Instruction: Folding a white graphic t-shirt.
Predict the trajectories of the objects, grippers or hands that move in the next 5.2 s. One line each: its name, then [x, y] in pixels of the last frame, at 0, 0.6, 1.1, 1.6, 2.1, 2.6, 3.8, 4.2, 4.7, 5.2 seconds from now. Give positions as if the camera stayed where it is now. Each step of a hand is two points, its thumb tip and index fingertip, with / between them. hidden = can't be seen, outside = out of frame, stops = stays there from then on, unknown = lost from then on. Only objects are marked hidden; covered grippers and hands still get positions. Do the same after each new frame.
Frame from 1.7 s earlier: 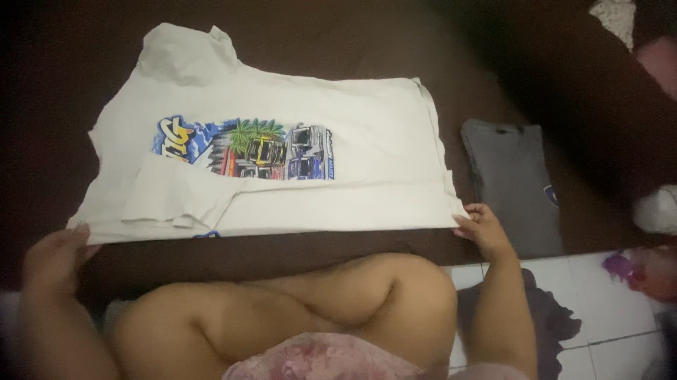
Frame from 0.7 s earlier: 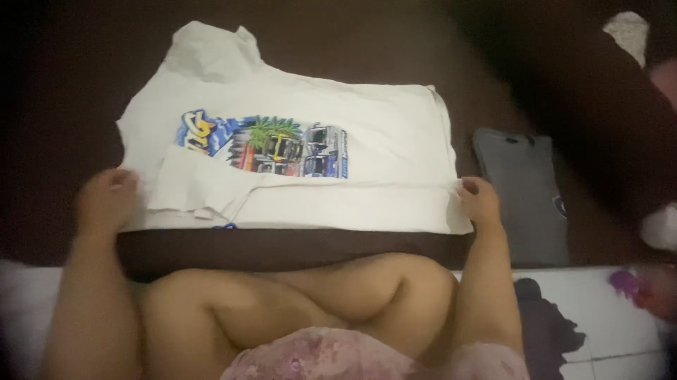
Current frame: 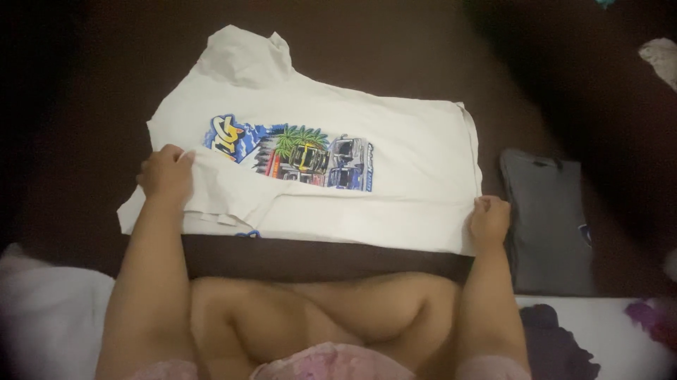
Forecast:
white graphic t-shirt: [301, 161] [312, 161] [312, 161] [312, 161] [315, 150] [304, 154] [296, 151] [297, 153] [298, 163] [306, 154]
left hand: [193, 156]/[182, 156] [330, 210]/[330, 206] [326, 224]/[318, 190] [312, 216]/[305, 191] [176, 166]/[166, 161] [182, 167]/[169, 164] [190, 136]/[183, 128] [194, 149]/[184, 144] [192, 183]/[189, 170] [159, 196]/[160, 188]
right hand: [477, 201]/[481, 199] [380, 210]/[378, 199] [410, 215]/[417, 188] [435, 204]/[457, 184] [315, 201]/[312, 183] [289, 154]/[288, 153] [257, 128]/[258, 119] [279, 121]/[281, 116] [290, 183]/[290, 173] [309, 199]/[311, 200]

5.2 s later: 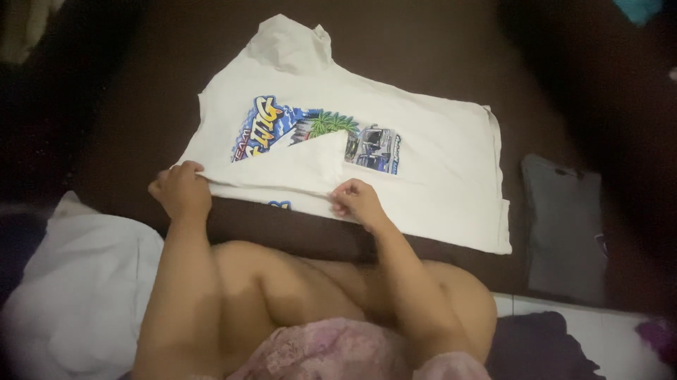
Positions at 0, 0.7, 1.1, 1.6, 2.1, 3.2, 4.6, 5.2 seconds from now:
white graphic t-shirt: [337, 149] [344, 148] [343, 149] [343, 149] [343, 149] [311, 165] [324, 155] [320, 158]
left hand: [196, 177]/[197, 170] [202, 186]/[201, 179] [264, 167]/[261, 162] [326, 194]/[313, 160] [323, 193]/[307, 161] [242, 102]/[214, 89] [235, 55]/[222, 47] [248, 79]/[234, 76]
right hand: [335, 193]/[337, 195] [351, 213]/[355, 212] [358, 182]/[365, 183] [322, 185]/[333, 158] [338, 187]/[345, 158] [483, 125]/[489, 115] [512, 97]/[515, 97] [478, 118]/[481, 119]

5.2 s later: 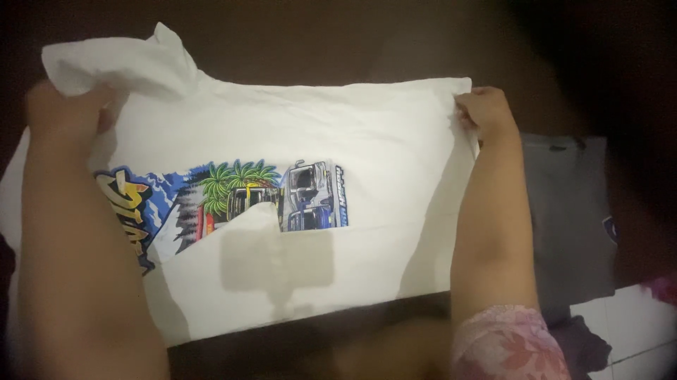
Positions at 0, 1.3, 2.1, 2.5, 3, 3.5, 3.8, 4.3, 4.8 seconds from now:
white graphic t-shirt: [245, 198] [268, 213] [277, 224] [275, 226] [276, 221] [278, 227] [281, 230] [278, 231] [278, 216]
left hand: [108, 93]/[87, 91] [79, 134]/[79, 119] [68, 143]/[82, 139] [110, 184]/[100, 194] [120, 180]/[100, 183] [126, 216]/[96, 215] [88, 193]/[58, 198] [116, 176]/[70, 161] [72, 102]/[63, 120]
right hand: [458, 100]/[461, 98] [497, 136]/[504, 139] [497, 156]/[488, 166] [500, 172]/[488, 187] [497, 184]/[490, 194] [491, 199]/[491, 207] [484, 187]/[491, 189] [482, 166]/[491, 164] [486, 144]/[497, 154]

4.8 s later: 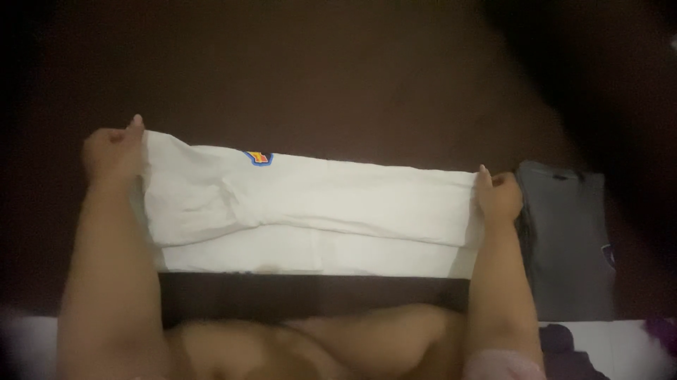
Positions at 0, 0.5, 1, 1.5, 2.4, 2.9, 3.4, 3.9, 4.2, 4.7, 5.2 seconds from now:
white graphic t-shirt: [305, 215] [301, 212] [310, 214] [308, 221] [308, 221] [308, 221] [308, 221] [285, 233] [274, 224] [279, 223] [267, 232]
left hand: [139, 125]/[128, 139] [122, 130]/[110, 136] [152, 124]/[133, 122] [332, 206]/[313, 174] [340, 229]/[309, 170] [335, 224]/[308, 170] [246, 181]/[230, 161] [185, 189]/[162, 190] [196, 216]/[180, 202] [197, 219]/[201, 195] [239, 232]/[222, 191]
right hand: [483, 171]/[493, 181] [482, 169]/[492, 174] [462, 169]/[475, 167] [344, 203]/[355, 171] [353, 211]/[362, 178] [438, 191]/[463, 175] [369, 198]/[385, 172] [256, 191]/[261, 166] [246, 194]/[238, 177] [266, 191]/[269, 189] [259, 212]/[253, 196]

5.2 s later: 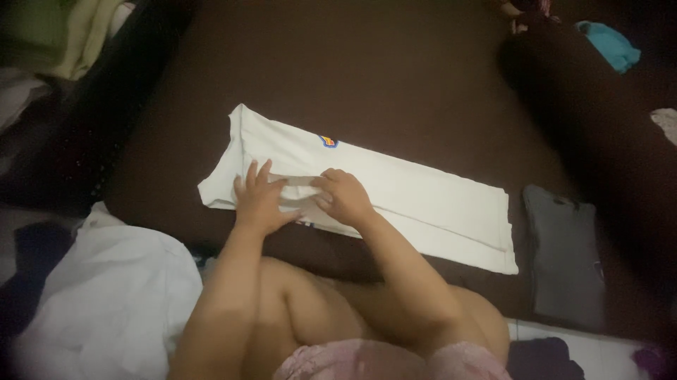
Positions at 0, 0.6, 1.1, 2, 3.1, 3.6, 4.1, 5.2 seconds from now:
white graphic t-shirt: [358, 194] [360, 199] [366, 201] [371, 190] [384, 184] [386, 181] [385, 185] [373, 186]
left hand: [295, 216]/[287, 180] [262, 198]/[261, 190] [263, 195]/[257, 194] [282, 217]/[279, 216] [261, 125]/[246, 130] [256, 120]/[248, 111] [252, 121]/[244, 118] [339, 194]/[324, 147]
right hand: [318, 200]/[315, 186] [319, 200]/[328, 208] [318, 214]/[322, 213] [277, 246]/[291, 213] [377, 164]/[372, 164] [375, 203]/[378, 204] [359, 223]/[363, 230] [377, 156]/[380, 160]

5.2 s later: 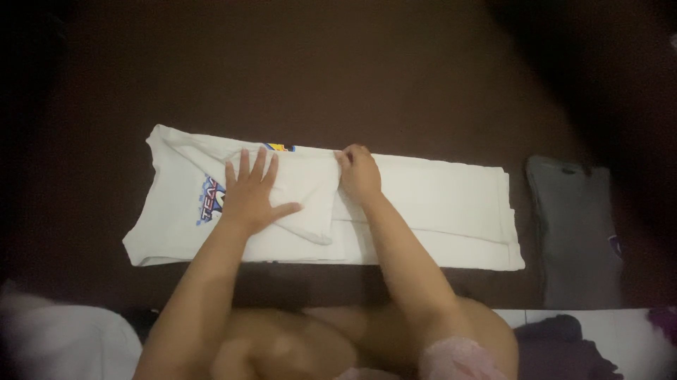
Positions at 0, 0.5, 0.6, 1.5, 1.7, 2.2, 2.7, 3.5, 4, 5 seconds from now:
left hand: [300, 209]/[273, 157] [176, 150]/[172, 142] [170, 150]/[160, 138] [235, 165]/[216, 160] [273, 197]/[246, 164] [285, 210]/[254, 164] [312, 230]/[279, 172] [356, 218]/[330, 180] [354, 224]/[327, 183] [350, 224]/[323, 184]
right hand: [338, 153]/[345, 155] [318, 190]/[322, 172] [311, 201]/[311, 193] [289, 181]/[293, 181] [291, 166]/[294, 160] [279, 185]/[288, 155] [408, 189]/[427, 166] [355, 221]/[360, 189] [447, 188]/[471, 173] [474, 217]/[492, 226]

